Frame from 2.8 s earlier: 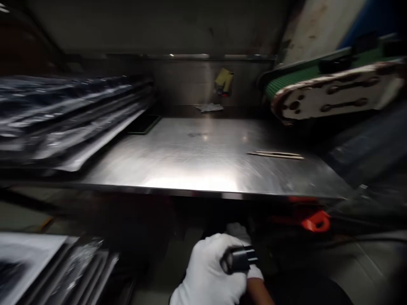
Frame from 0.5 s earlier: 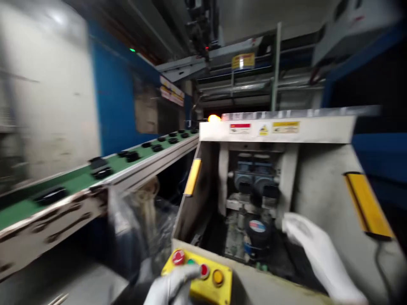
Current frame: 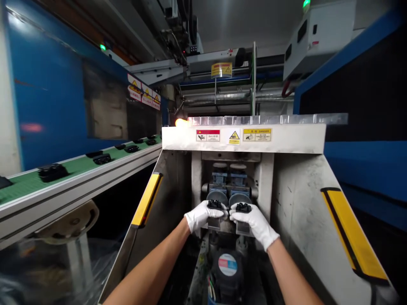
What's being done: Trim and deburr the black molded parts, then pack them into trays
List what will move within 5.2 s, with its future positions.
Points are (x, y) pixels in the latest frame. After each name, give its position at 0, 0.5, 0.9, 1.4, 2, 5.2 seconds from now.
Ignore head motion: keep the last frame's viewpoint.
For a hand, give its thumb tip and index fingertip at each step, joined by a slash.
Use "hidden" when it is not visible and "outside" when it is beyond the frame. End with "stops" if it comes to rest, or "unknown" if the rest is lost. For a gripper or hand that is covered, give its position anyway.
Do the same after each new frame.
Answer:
black molded part: (215, 205) (215, 203) (215, 203) (67, 290) hidden hidden
black molded part: (243, 208) (244, 207) (243, 206) (181, 276) hidden hidden
left hand: (225, 210)/(226, 211) (226, 204)/(226, 210) (226, 198)/(223, 206) unknown
right hand: (231, 211)/(231, 209) (231, 208)/(233, 210) (234, 205)/(237, 208) outside/(159, 291) unknown

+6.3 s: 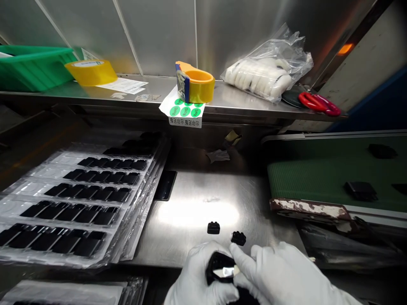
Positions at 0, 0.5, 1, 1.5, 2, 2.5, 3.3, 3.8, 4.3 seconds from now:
black molded part: (221, 269) (222, 264) (232, 277) outside outside outside outside outside outside
cream-handled trimming knife: (237, 271) (260, 248) (260, 224) hidden hidden hidden hidden hidden hidden
thin metal deburring tool: hidden hidden hidden (253, 300) outside outside (256, 219) (248, 202) hidden
left hand: (241, 295)/(233, 271) (244, 285)/(241, 281) outside/(257, 297) outside outside outside outside unknown
right hand: (237, 277)/(229, 246) (252, 264)/(255, 273) (255, 224)/(251, 220) (274, 293)/(242, 283) (293, 301)/(256, 299) (277, 300)/outside (261, 227)/(257, 209) (268, 264)/(265, 268) outside

